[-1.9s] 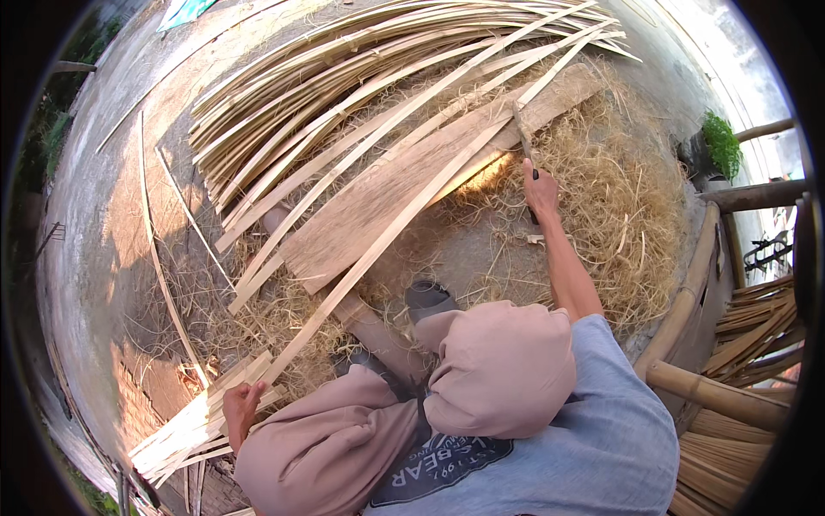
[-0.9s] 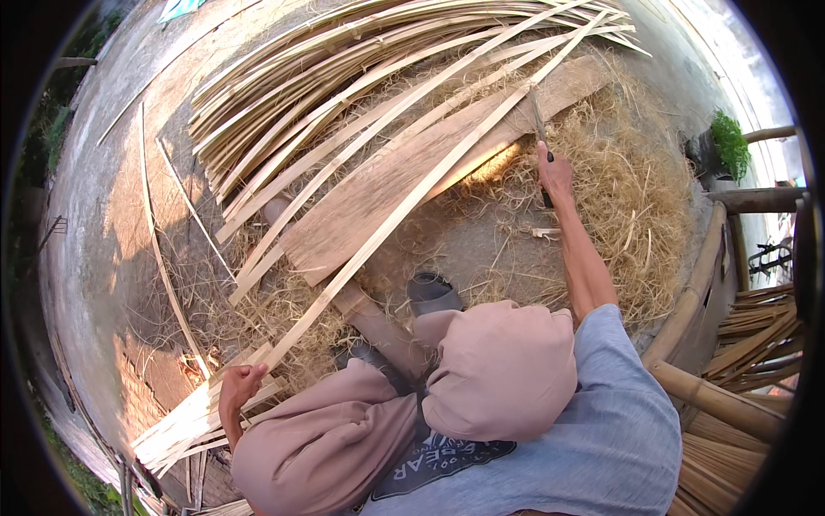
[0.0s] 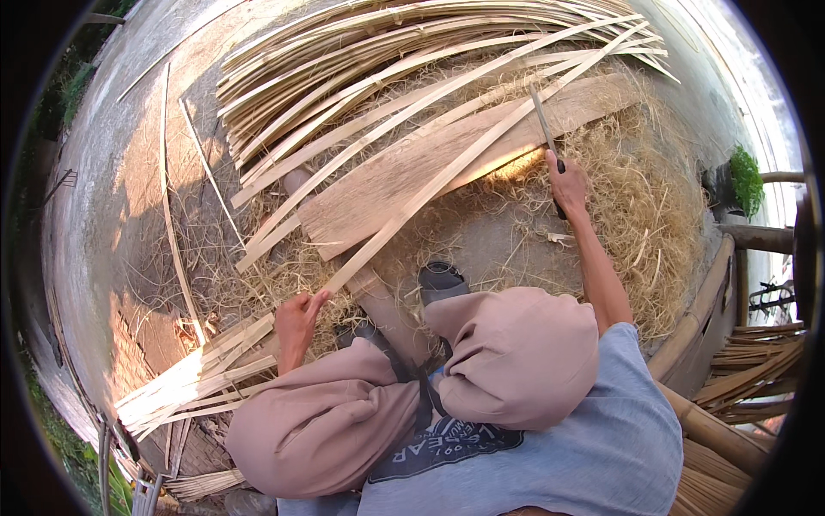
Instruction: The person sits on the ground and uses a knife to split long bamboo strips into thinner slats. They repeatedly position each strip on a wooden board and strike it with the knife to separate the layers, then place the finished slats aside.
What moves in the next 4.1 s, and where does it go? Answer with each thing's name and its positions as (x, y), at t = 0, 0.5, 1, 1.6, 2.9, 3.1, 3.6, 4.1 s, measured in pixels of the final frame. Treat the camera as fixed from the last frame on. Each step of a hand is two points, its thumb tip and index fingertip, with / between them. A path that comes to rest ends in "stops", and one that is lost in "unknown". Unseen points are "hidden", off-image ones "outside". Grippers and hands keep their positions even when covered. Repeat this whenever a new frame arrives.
black-handled knife: (549, 139) (448, 182) (433, 215) (412, 244) (524, 153) (503, 155) (470, 180) (516, 151)
long thin bamboo strip: (454, 169) (466, 154) (481, 149) (481, 153) (489, 148) (481, 149) (483, 144) (478, 137)
left hand: (324, 292)/(312, 313) (352, 264)/(345, 290) (368, 261)/(359, 288) (358, 257)/(348, 282) (359, 257)/(351, 279) (362, 265)/(348, 283) (362, 272)/(348, 287) (340, 255)/(324, 261)
right hand: (549, 153)/(555, 179) (468, 207)/(484, 224) (464, 219)/(485, 229) (448, 253)/(467, 252) (516, 184)/(529, 205) (516, 181)/(531, 203) (501, 191)/(526, 198) (519, 180)/(538, 196)

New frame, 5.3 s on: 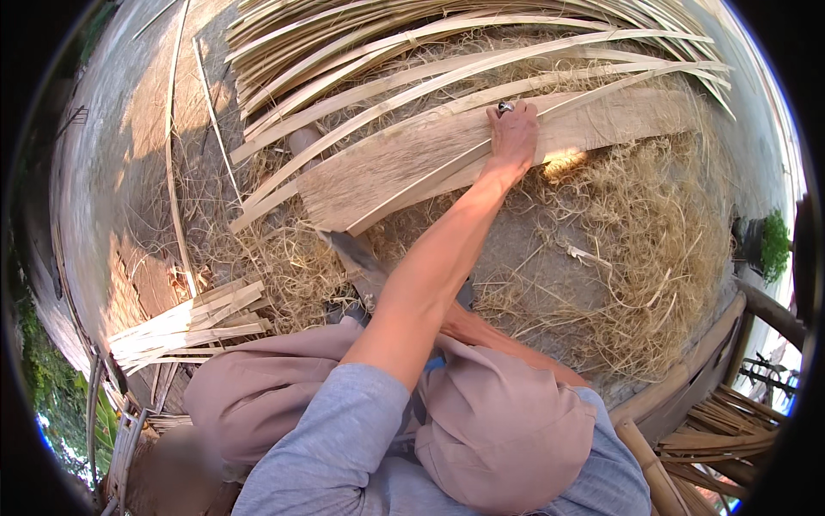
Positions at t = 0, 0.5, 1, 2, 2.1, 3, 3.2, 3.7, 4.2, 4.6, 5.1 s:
black-handled knife: (365, 262) (356, 280) (371, 250) (459, 175) (460, 179) (469, 161) (378, 241) (352, 290) (558, 219) (571, 154) (531, 179)
long thin bamboo strip: (528, 120) (529, 124) (528, 126) (513, 123) (521, 124) (514, 122) (516, 122) (515, 119) (537, 132) (555, 142) (548, 141)
left hand: (538, 127)/(531, 123) (548, 132)/(534, 119) (549, 126)/(543, 119) (539, 125)/(530, 125) (540, 125)/(531, 125) (531, 127)/(527, 117) (536, 127)/(534, 120) (536, 121)/(535, 124) (459, 95)/(455, 76) (399, 258)/(384, 232) (399, 236)/(386, 248)
right hand: (407, 283)/(411, 267) (399, 301)/(401, 274) (417, 279)/(417, 275) (432, 258)/(437, 241) (433, 256)/(438, 242) (447, 238)/(452, 230) (404, 275)/(407, 265) (396, 289)/(400, 277) (544, 230)/(544, 227) (564, 186)/(578, 199) (512, 219)/(526, 237)

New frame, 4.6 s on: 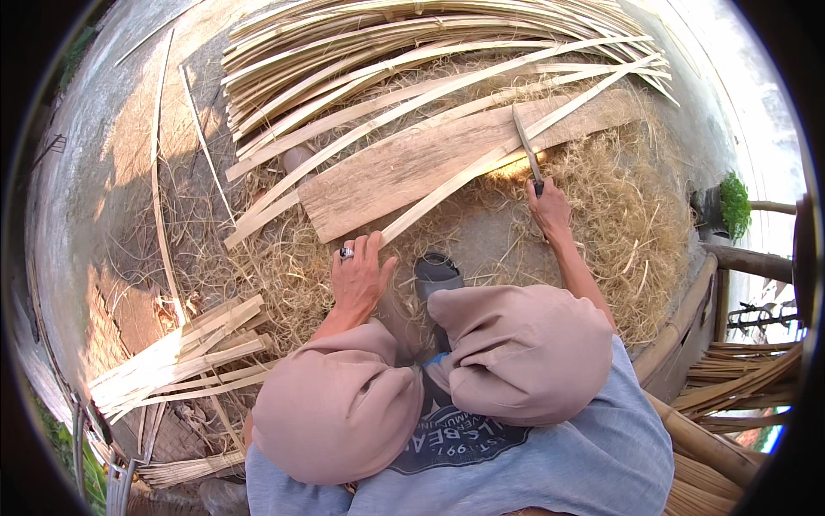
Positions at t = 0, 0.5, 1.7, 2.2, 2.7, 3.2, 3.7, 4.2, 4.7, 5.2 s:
black-handled knife: (530, 155) (500, 178) (486, 193) (472, 197) (526, 182) (527, 172) (451, 205) (504, 170) (413, 241) (503, 160)
long thin bamboo strip: (517, 141) (511, 142) (511, 150) (501, 147) (502, 148) (458, 176) (455, 174) (436, 184) (427, 190) (430, 192)
left hand: (393, 260)/(377, 238) (391, 241)/(378, 255) (382, 252)/(381, 237) (367, 259)/(361, 243) (369, 260)/(362, 244) (338, 294)/(328, 256) (369, 243)/(364, 229) (301, 297)/(299, 281) (341, 266)/(329, 282) (334, 280)/(323, 298)
right hand: (528, 182)/(542, 192) (488, 214)/(502, 230) (490, 223)/(505, 235) (489, 219)/(505, 234) (505, 202)/(515, 220) (526, 188)/(533, 211) (463, 236)/(478, 245) (511, 193)/(523, 213) (448, 249)/(469, 249) (500, 190)/(515, 206)

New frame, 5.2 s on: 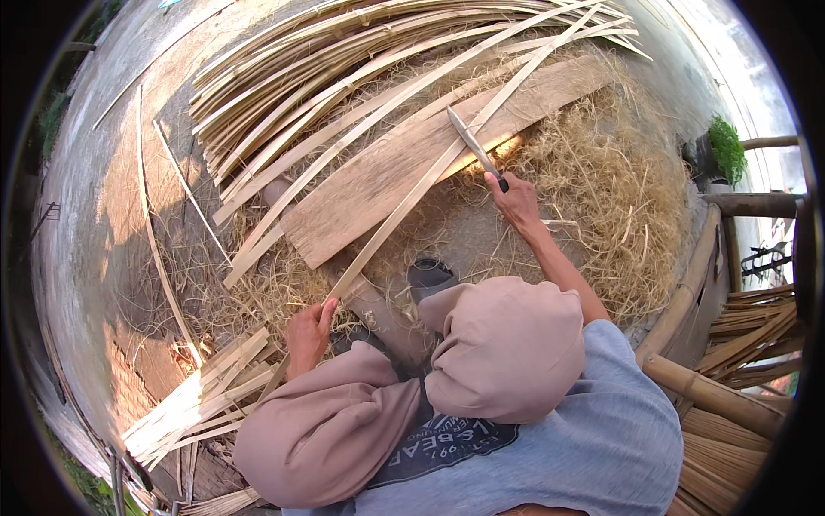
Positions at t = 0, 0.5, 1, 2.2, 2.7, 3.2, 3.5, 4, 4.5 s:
black-handled knife: (480, 152) (495, 147) (480, 170) (465, 162) (508, 139) (490, 144) (452, 173) (490, 139) (380, 253)
long thin bamboo strip: (411, 199) (414, 204) (414, 207) (393, 210) (402, 216) (392, 214) (386, 220) (368, 229) (366, 235)
left hand: (331, 301)/(325, 319) (342, 307)/(331, 288) (370, 259)/(366, 248) (329, 301)/(324, 312) (329, 316)/(323, 307) (344, 283)/(342, 268) (324, 304)/(322, 290) (336, 283)/(320, 275) (339, 279)/(324, 291)
right hand: (481, 183)/(501, 197) (496, 162)/(509, 181) (480, 203)/(497, 218) (475, 191)/(496, 202) (510, 151)/(523, 175) (495, 168)/(512, 189) (478, 181)/(501, 197) (498, 157)/(514, 172) (414, 256)/(438, 252)

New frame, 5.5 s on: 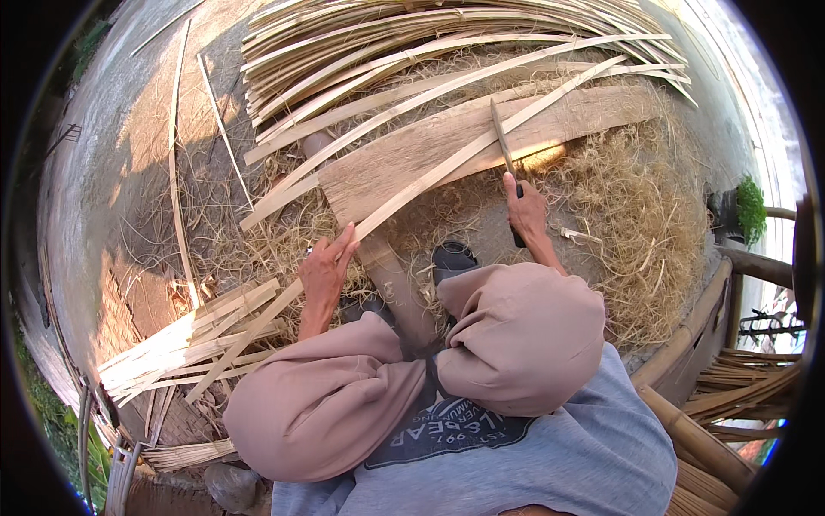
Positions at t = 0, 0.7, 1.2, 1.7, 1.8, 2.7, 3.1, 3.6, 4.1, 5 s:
black-handled knife: (505, 154) (486, 171) (429, 217) (446, 209) (532, 159) (566, 139) (421, 231) (497, 153) (419, 219) (557, 137)
long thin bamboo strip: (400, 200) (410, 205) (401, 216) (405, 213) (409, 209) (392, 218) (406, 204) (391, 217) (390, 223) (395, 216)
left hand: (356, 246)/(350, 226) (386, 240)/(378, 220) (387, 235)/(379, 214) (388, 235)/(381, 225) (390, 233)/(382, 224) (290, 313)/(276, 285) (368, 245)/(366, 237) (326, 283)/(325, 269) (364, 258)/(351, 266) (357, 249)/(346, 257)
right hand: (504, 177)/(512, 199) (493, 200)/(507, 219) (461, 222)/(482, 229) (465, 234)/(486, 237) (530, 176)/(538, 198) (562, 151)/(568, 177) (450, 243)/(471, 247) (507, 180)/(525, 197) (449, 234)/(471, 241) (556, 154)/(568, 181)

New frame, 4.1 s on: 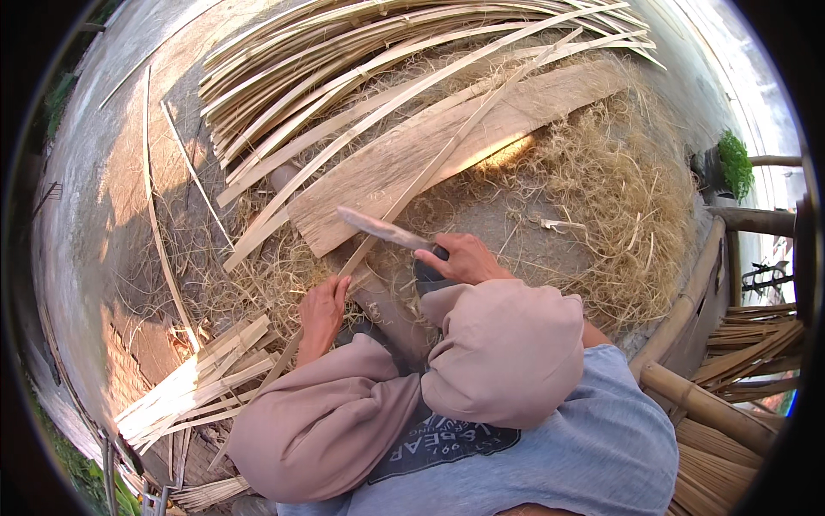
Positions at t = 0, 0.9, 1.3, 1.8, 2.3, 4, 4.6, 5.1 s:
black-handled knife: (396, 235) (524, 130) (535, 121) (441, 194) (393, 240) (448, 165) (548, 123) (403, 239)
long thin bamboo strip: (369, 243) (372, 234) (375, 248) (380, 244) (364, 247) (358, 254) (354, 260) (362, 259)
left hand: (347, 280)/(337, 290) (340, 273)/(330, 282) (318, 322)/(310, 313) (369, 263)/(366, 254) (353, 261)/(360, 269) (330, 287)/(327, 311) (319, 308)/(315, 326) (364, 265)/(359, 253)
right hand: (426, 246)/(451, 249) (526, 147)/(542, 172) (534, 135)/(547, 159) (462, 218)/(483, 218) (419, 260)/(445, 253) (482, 164)/(500, 176) (537, 141)/(546, 165) (432, 255)/(454, 249)

